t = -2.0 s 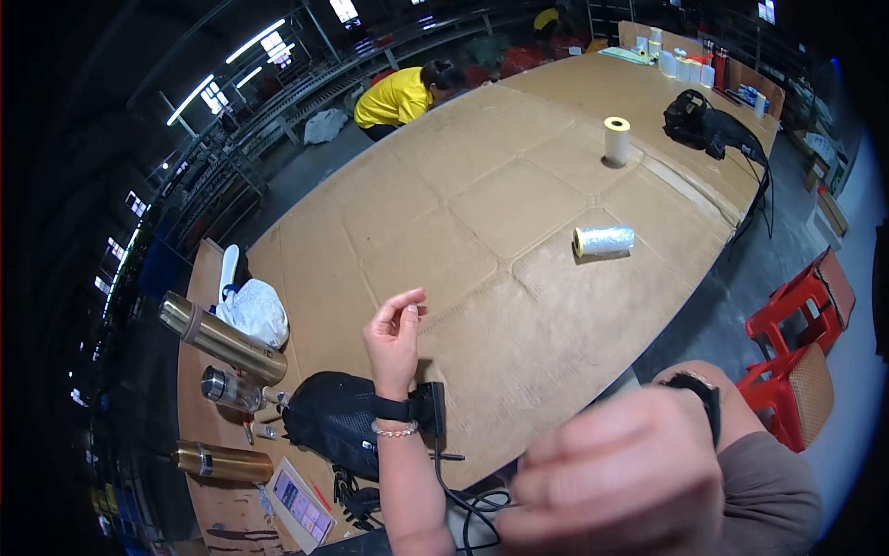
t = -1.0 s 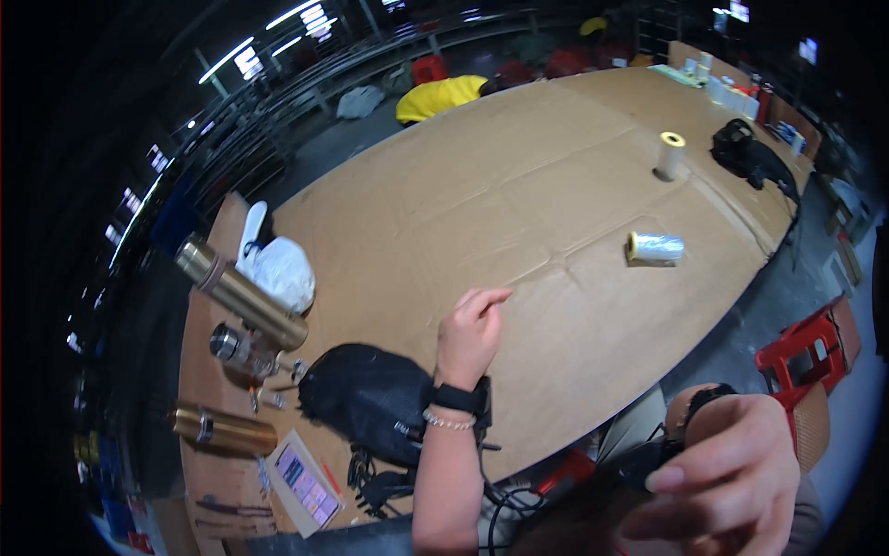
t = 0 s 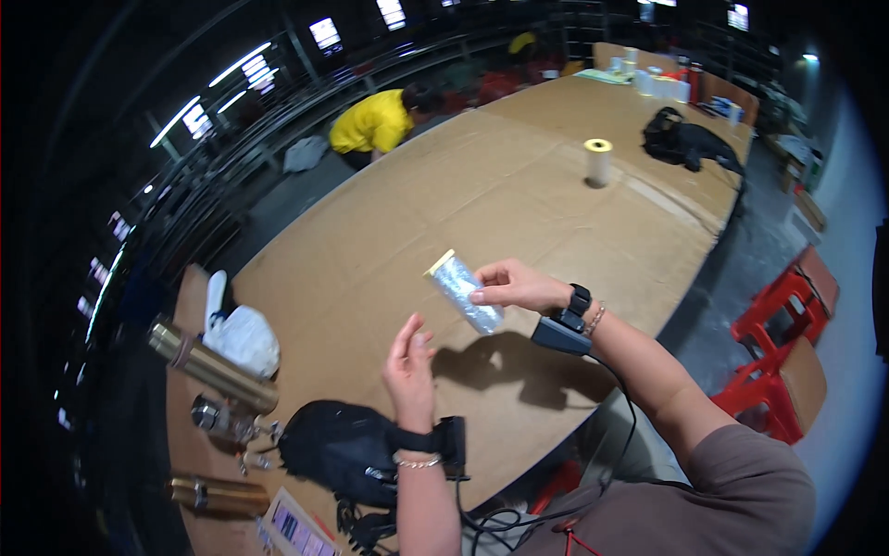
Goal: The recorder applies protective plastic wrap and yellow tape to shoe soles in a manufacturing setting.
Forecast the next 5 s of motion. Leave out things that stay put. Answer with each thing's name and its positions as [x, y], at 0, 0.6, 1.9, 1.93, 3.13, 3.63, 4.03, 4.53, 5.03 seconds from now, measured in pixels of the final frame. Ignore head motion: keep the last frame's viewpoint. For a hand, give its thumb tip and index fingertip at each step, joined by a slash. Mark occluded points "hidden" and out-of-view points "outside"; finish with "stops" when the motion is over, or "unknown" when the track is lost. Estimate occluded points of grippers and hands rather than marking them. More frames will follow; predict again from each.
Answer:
plastic film roll with yellow tape edge: [464, 292] [454, 339] [458, 344] [458, 342] [461, 340] [465, 333] [469, 325] [478, 323] [472, 340]
left hand: [419, 334]/[415, 316] [442, 338]/[411, 311] [422, 340]/[422, 335] [422, 340]/[423, 336] [401, 337]/[423, 331] [450, 347]/[446, 347] [455, 354]/[453, 347] [427, 346]/[434, 341] [428, 339]/[433, 335]
right hand: [469, 297]/[467, 301] [449, 342]/[438, 319] [457, 353]/[443, 327] [456, 352]/[443, 327] [457, 312]/[434, 317] [455, 307]/[445, 302] [458, 299]/[451, 293] [464, 297]/[454, 298] [456, 320]/[441, 318]

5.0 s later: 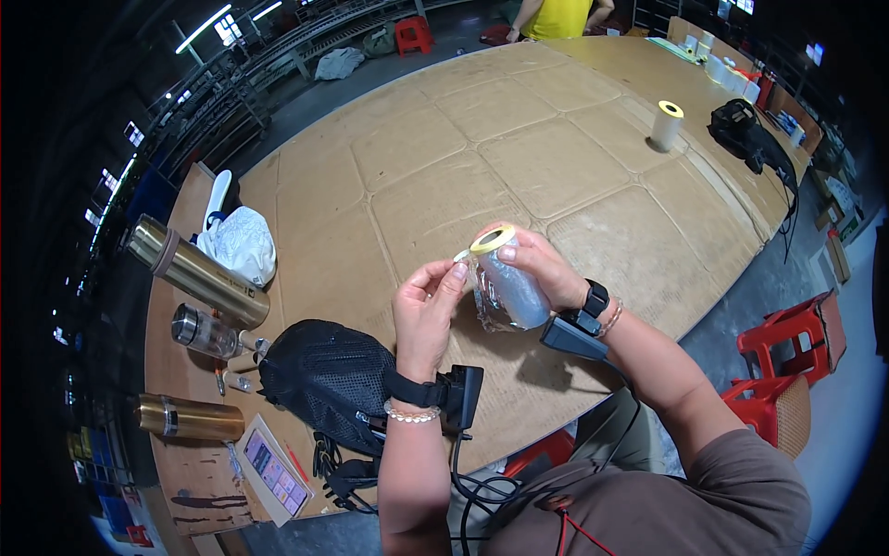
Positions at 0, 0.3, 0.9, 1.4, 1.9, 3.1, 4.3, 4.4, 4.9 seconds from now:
plastic film roll with yellow tape edge: [510, 278] [510, 279] [508, 281] [503, 282] [508, 279] [525, 264] [507, 277] [506, 275] [493, 287]
left hand: [457, 267]/[462, 263] [453, 264]/[458, 259] [449, 263]/[455, 262] [443, 262]/[448, 261] [443, 257]/[439, 239] [474, 249]/[479, 246] [440, 256]/[445, 251] [432, 258]/[429, 243] [461, 408]/[416, 305]
right hand: [498, 250]/[478, 245] [497, 252]/[477, 249] [496, 251]/[472, 247] [500, 253]/[477, 244] [502, 255]/[490, 235] [524, 224]/[494, 214] [496, 240]/[471, 236] [494, 239]/[472, 234] [464, 260]/[455, 248]

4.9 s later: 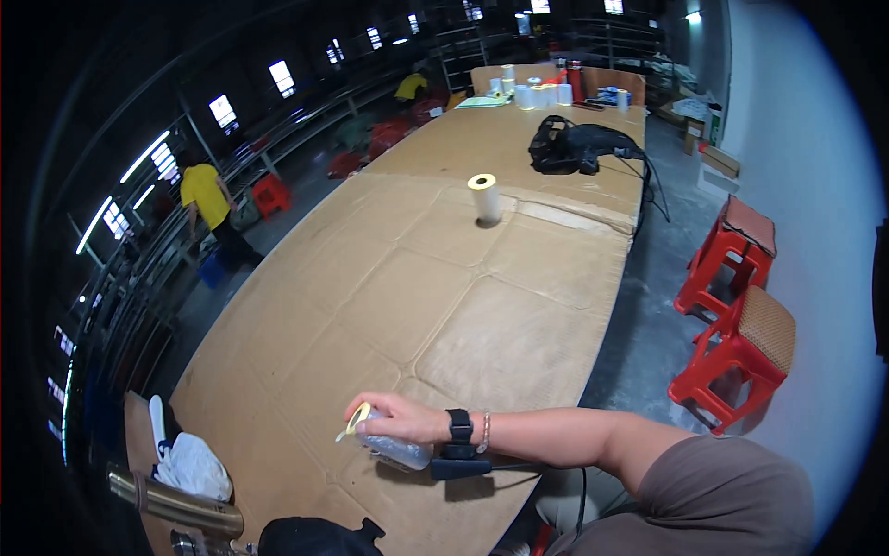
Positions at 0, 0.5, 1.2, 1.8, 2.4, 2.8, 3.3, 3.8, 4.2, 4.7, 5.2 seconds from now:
left hand: outside/[279, 518] outside/[300, 534] outside/[359, 546] outside outside outside unknown
right hand: [356, 431]/[347, 422] [355, 426]/[350, 420] [355, 429]/[351, 424] [358, 431]/[352, 425] [367, 423]/[361, 419] [371, 425]/[364, 418] [371, 425]/[366, 419] [372, 431]/[367, 423] stops

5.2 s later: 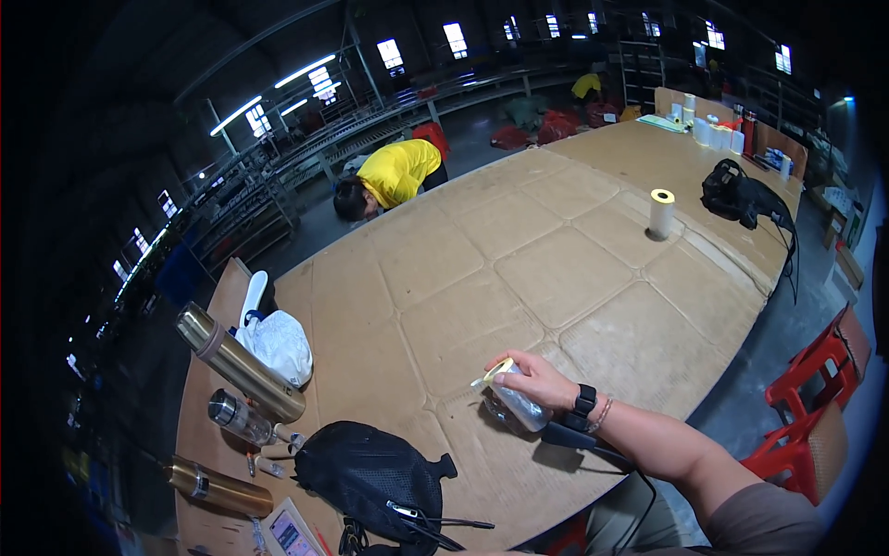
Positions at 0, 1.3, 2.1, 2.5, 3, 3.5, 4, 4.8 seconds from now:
plastic film roll with yellow tape edge: [518, 396] [526, 376] [544, 371] [557, 343] [645, 266] [618, 294] [610, 307] [641, 435]
dark brown shoe sole: hidden hidden [540, 267] [540, 267] [540, 267] [540, 266] [561, 319] [608, 466]
left hand: outside [449, 366]/[462, 362] [453, 371]/[472, 369] [511, 347]/[507, 330] [550, 313]/[545, 272] [551, 291]/[551, 286] [480, 377]/[468, 370] [471, 473]/[489, 419]
right hand: [492, 378]/[485, 370] [513, 338]/[494, 340] [533, 332]/[522, 342] [557, 301]/[543, 310] [663, 239]/[642, 240] [627, 258]/[614, 264] [615, 263]/[586, 263] [647, 401]/[616, 379]

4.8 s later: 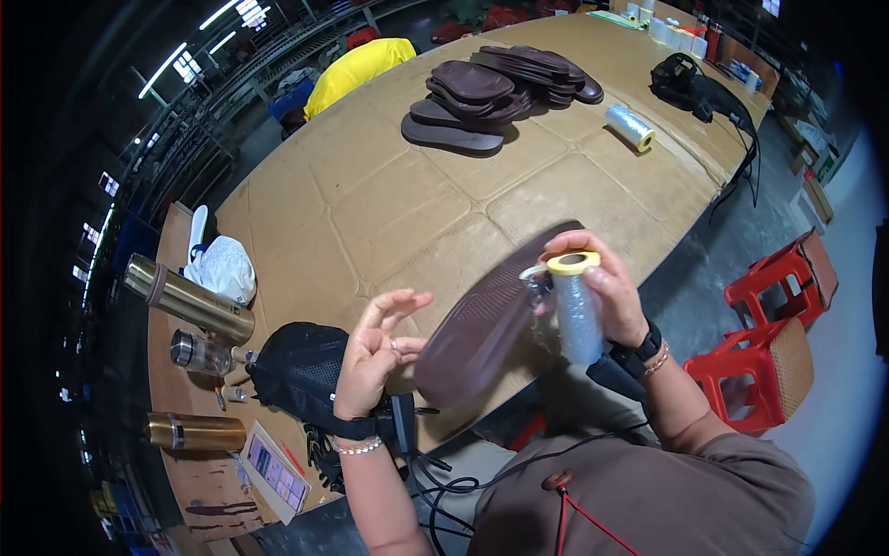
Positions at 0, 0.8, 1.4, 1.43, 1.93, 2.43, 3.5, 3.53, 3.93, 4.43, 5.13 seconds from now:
plastic film roll with yellow tape edge: [578, 309] [591, 330] [586, 337] [586, 337] [574, 327] [634, 304] [541, 349] [541, 349] [561, 344] [562, 349] [563, 353]
dark brown shoe sole: [489, 317] [483, 308] [512, 304] [511, 302] [453, 298] [501, 291] [485, 303] [485, 302] [494, 299] [487, 306] [473, 309]
left hand: [407, 357]/[416, 297] [481, 345]/[469, 280] [477, 322]/[477, 300] [477, 322]/[475, 301] [473, 320]/[457, 297] [474, 335]/[469, 317] [501, 337]/[494, 331] [500, 337]/[494, 331] [494, 335]/[492, 334] [486, 338]/[486, 331] [490, 345]/[486, 339]
right hand: [579, 269]/[546, 247] [607, 300]/[573, 253] [597, 301]/[568, 263] [597, 300]/[566, 263] [590, 284]/[552, 257] [672, 253]/[616, 225] [538, 333]/[523, 288] [539, 333]/[524, 289] [555, 328]/[536, 298] [543, 343]/[541, 312] [542, 344]/[538, 312]

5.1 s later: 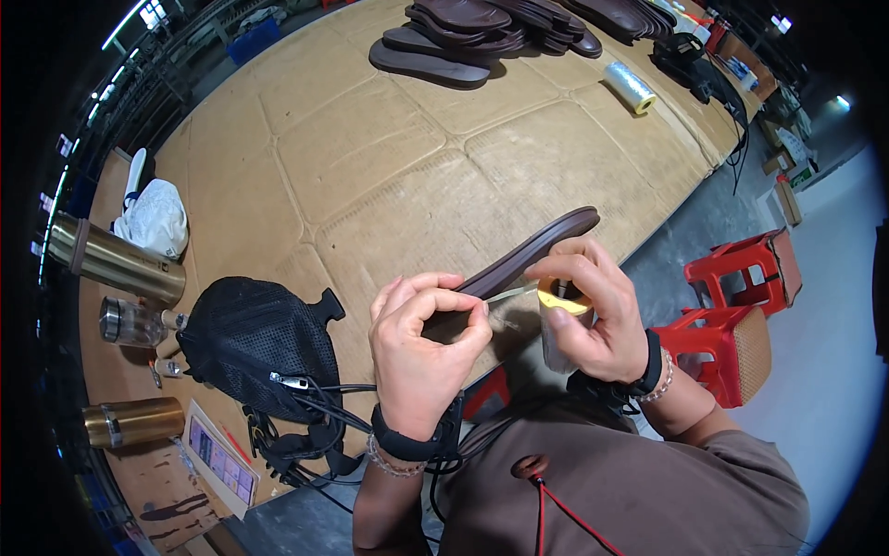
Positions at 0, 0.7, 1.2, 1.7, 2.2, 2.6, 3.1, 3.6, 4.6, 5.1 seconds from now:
plastic film roll with yellow tape edge: [564, 325] [561, 344] stops
left hand: [470, 310]/[466, 303] [476, 319]/[469, 319] [476, 323]/[467, 321] [485, 324]/[471, 324] [487, 326]/[472, 327] [478, 321]/[467, 322] [476, 319]/[464, 320] [477, 320]/[466, 321] [470, 324]/[477, 315] [466, 341]/[495, 309]
right hand: [540, 313]/[538, 273] [543, 343]/[547, 299] [535, 338]/[541, 294] [532, 335]/[538, 291] [533, 335]/[539, 292] [534, 336]/[540, 293] [540, 332]/[541, 293] unknown

